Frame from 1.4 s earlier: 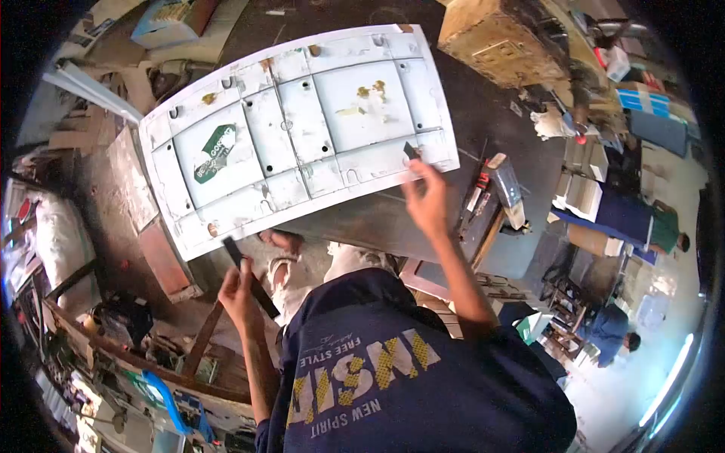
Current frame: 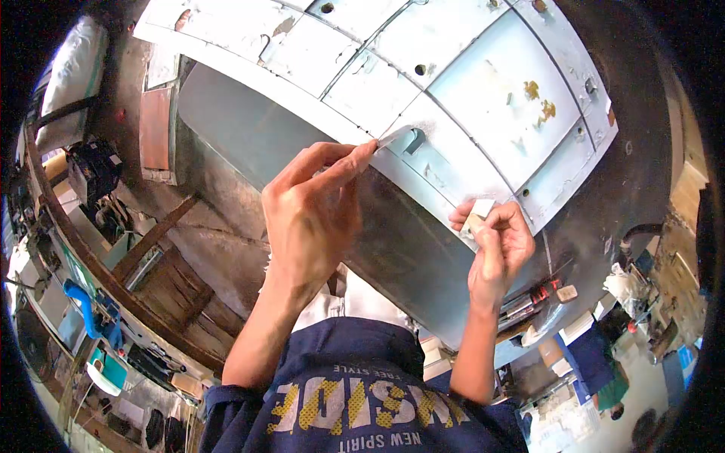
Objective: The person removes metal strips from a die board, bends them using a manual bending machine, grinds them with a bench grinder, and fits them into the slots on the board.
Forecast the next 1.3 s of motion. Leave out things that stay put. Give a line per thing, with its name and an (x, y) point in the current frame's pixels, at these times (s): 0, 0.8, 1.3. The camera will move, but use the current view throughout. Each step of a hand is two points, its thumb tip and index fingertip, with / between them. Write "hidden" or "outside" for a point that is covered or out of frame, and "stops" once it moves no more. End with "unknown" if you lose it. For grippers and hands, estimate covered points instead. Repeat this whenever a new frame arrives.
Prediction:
long metal strip with curved end: (383, 143) (378, 146) (383, 165)
short metal strip piece: (477, 216) (464, 202) (490, 217)
left hand: (345, 175)/(376, 141) (344, 182)/(378, 146) (347, 210)/(376, 168)
right hand: (481, 220)/(484, 223) (453, 214)/(461, 216) (471, 251)/(499, 218)

